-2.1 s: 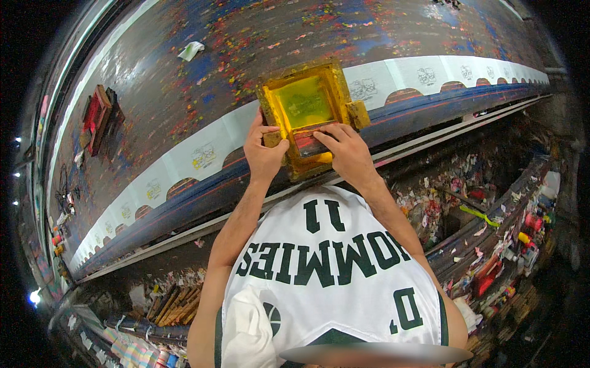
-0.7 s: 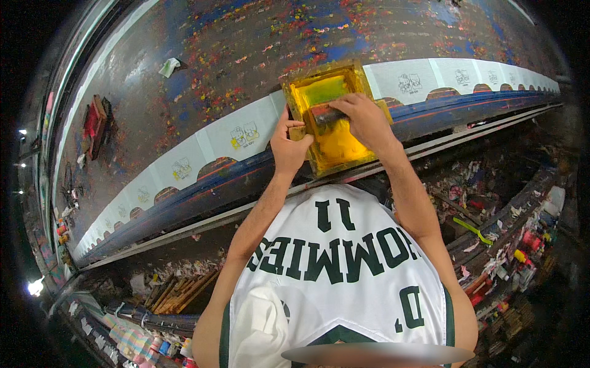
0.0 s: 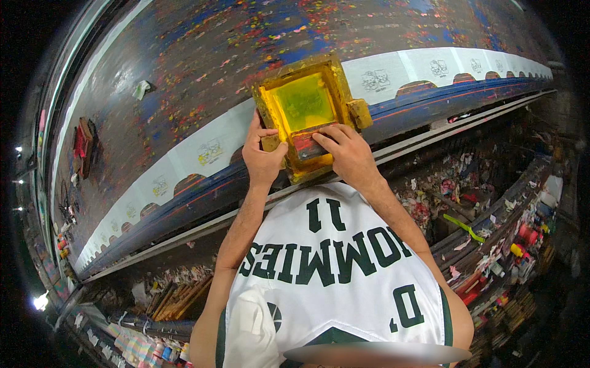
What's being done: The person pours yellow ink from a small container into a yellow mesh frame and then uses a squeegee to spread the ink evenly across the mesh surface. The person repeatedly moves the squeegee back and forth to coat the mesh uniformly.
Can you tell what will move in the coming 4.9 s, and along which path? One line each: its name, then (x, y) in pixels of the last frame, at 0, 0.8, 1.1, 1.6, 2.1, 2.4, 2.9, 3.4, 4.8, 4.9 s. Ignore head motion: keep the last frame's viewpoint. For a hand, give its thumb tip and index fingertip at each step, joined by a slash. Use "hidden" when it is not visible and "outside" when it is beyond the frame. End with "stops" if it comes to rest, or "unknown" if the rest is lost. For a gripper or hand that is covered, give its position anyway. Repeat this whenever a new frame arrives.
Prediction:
yellow mesh screen-printing frame: (307, 118) (365, 98) (364, 98) (370, 98) (372, 99) (370, 98) (427, 84) (425, 84) (428, 83) (432, 83)
small red and dark squeegee: (313, 144) (378, 124) (379, 123) (370, 77) (381, 119) (381, 121) (437, 104) (445, 103) stops
left hand: (283, 140)/(276, 133) (341, 120)/(334, 109) (340, 119)/(333, 109) (345, 117)/(340, 105) (350, 115)/(343, 106) (349, 117)/(343, 107) (410, 98)/(406, 89) (409, 99)/(405, 88) (412, 97)/(408, 86) (417, 97)/(414, 86)
right hand: (335, 151)/(319, 135) (393, 132)/(381, 115) (393, 131)/(381, 115) (387, 84)/(374, 73) (398, 126)/(384, 112) (399, 128)/(386, 112) (446, 117)/(441, 98) (452, 112)/(446, 97) stops

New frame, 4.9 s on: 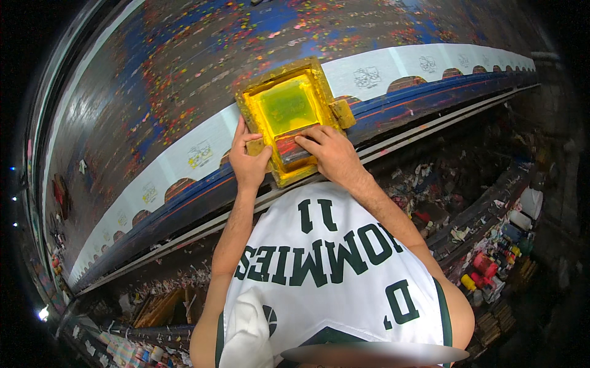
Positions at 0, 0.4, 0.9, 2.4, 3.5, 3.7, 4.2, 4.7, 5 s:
yellow mesh screen-printing frame: (291, 121) (350, 94) (355, 94) (363, 94) (420, 79) stops
small red and dark squeegee: (298, 146) (361, 116) (368, 117) (372, 117) (432, 96) (431, 96) (433, 92) (419, 63) (412, 60)
left hand: (268, 145)/(260, 136) (327, 117)/(321, 106) (330, 115)/(325, 104) (342, 115)/(336, 105) (404, 92)/(399, 83) (403, 91)/(398, 83) (402, 92)/(396, 85) (397, 79)/(396, 81) (393, 76)/(396, 80)
right hand: (319, 153)/(300, 138) (376, 127)/(363, 111) (379, 127)/(369, 109) (389, 123)/(375, 109) (442, 106)/(434, 91) (442, 104)/(434, 90) (444, 97)/(434, 86) (429, 70)/(421, 59) (421, 62)/(412, 53)

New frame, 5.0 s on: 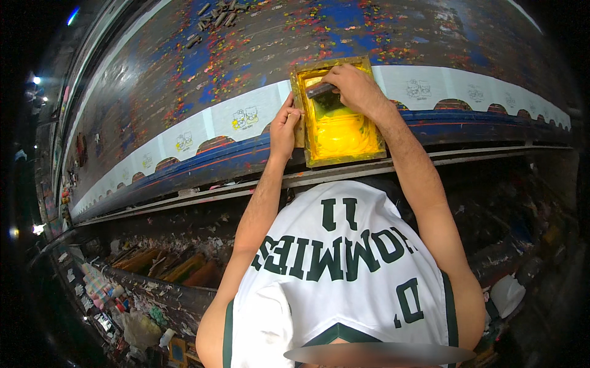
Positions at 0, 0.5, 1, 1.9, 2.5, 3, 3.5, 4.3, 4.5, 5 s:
yellow mesh screen-printing frame: (338, 111) (336, 112) (338, 112) (342, 114) (341, 111) (343, 112) (340, 110) (407, 100) stops
small red and dark squeegee: (325, 89) (325, 121) (341, 134) (341, 92) (351, 110) (338, 95) (345, 132) (417, 123) (418, 120) (415, 105)
left hand: (295, 110)/(303, 114) (293, 110)/(301, 114) (297, 110)/(304, 114) (316, 120)/(314, 118) (317, 118)/(317, 115) (319, 118)/(316, 115) (314, 127)/(309, 118) (382, 111)/(377, 104) (384, 113)/(380, 105) (386, 114)/(381, 104)
right hand: (339, 91)/(326, 81) (346, 115)/(324, 112) (361, 125)/(338, 122) (359, 100)/(346, 85) (352, 118)/(356, 107) (355, 97)/(340, 86) (363, 139)/(349, 126) (427, 130)/(418, 116) (429, 132)/(421, 116) (429, 112)/(417, 98)

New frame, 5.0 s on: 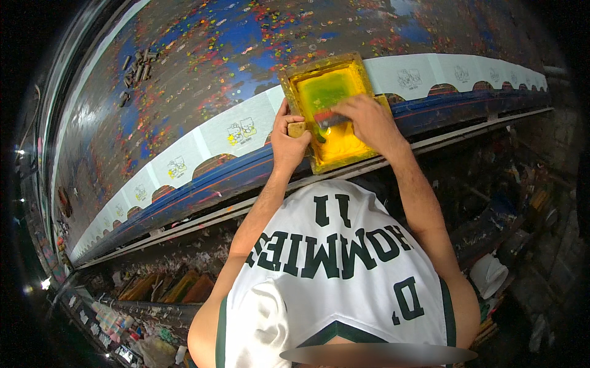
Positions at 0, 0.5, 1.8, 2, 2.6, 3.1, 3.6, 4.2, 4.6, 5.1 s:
yellow mesh screen-printing frame: (333, 111) (335, 110) (392, 88) (393, 89) (397, 91) (402, 94) (403, 94) (434, 83) (448, 84) (448, 83)
small red and dark squeegee: (335, 116) (339, 125) (405, 113) (405, 114) (407, 116) (399, 76) (412, 114) (445, 102) (460, 103) (460, 103)
left hand: (307, 131)/(300, 121) (313, 129)/(307, 117) (372, 105)/(366, 95) (371, 105)/(365, 96) (375, 106)/(369, 95) (377, 107)/(372, 97) (380, 109)/(374, 98) (417, 95)/(414, 87) (434, 95)/(430, 88) (432, 95)/(431, 86)
right hand: (353, 119)/(336, 108) (356, 129)/(340, 117) (417, 120)/(407, 106) (415, 120)/(405, 107) (417, 121)/(408, 108) (413, 80)/(401, 69) (425, 121)/(413, 108) (454, 109)/(447, 96) (467, 110)/(461, 96) (467, 110)/(461, 97)

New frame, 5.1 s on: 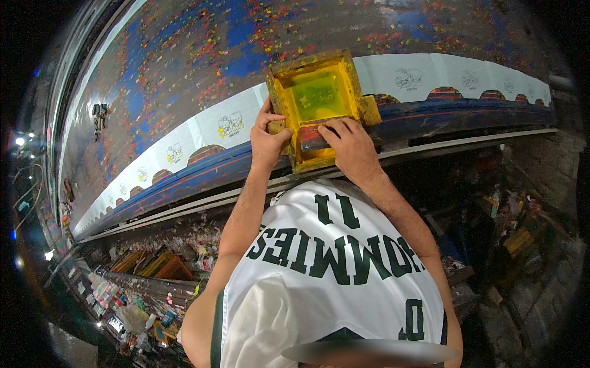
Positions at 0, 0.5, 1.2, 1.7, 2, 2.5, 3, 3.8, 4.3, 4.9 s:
yellow mesh screen-printing frame: (320, 109) (323, 111) (324, 112) (382, 93) (392, 89) (392, 93) (398, 97) (422, 89) (451, 88) (452, 90)
small red and dark squeegee: (321, 136) (311, 94) (327, 137) (388, 118) (402, 115) (402, 121) (394, 85) (427, 112) (462, 109) (456, 78)
left hand: (289, 130)/(284, 121) (296, 130)/(289, 120) (298, 130)/(293, 121) (356, 111)/(349, 100) (367, 106)/(361, 96) (363, 107)/(357, 100) (373, 109)/(366, 103) (398, 102)/(394, 93) (433, 99)/(429, 89) (431, 97)/(427, 90)
right hand: (337, 142)/(323, 127) (330, 97)/(315, 85) (344, 145)/(330, 129) (402, 127)/(392, 111) (415, 123)/(405, 108) (417, 126)/(404, 112) (411, 92)/(398, 79) (440, 123)/(432, 105) (470, 118)/(464, 103) (467, 86)/(458, 72)

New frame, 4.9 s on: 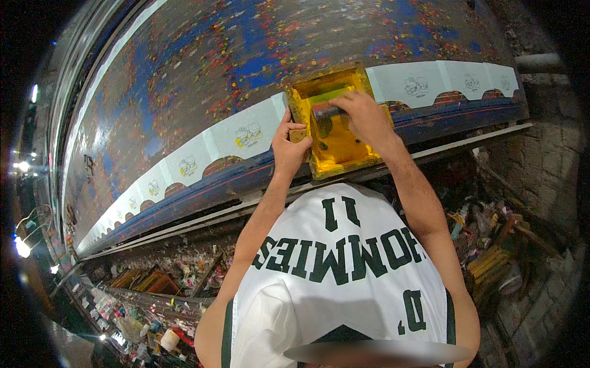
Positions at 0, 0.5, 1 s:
yellow mesh screen-printing frame: (337, 121) (339, 119) (347, 112)
small red and dark squeegee: (332, 109) (343, 139) (352, 136)
left hand: (309, 137)/(303, 130) (315, 136)/(307, 122) (320, 132)/(317, 123)
right hand: (350, 113)/(335, 100) (361, 146)/(345, 132) (371, 146)/(356, 128)

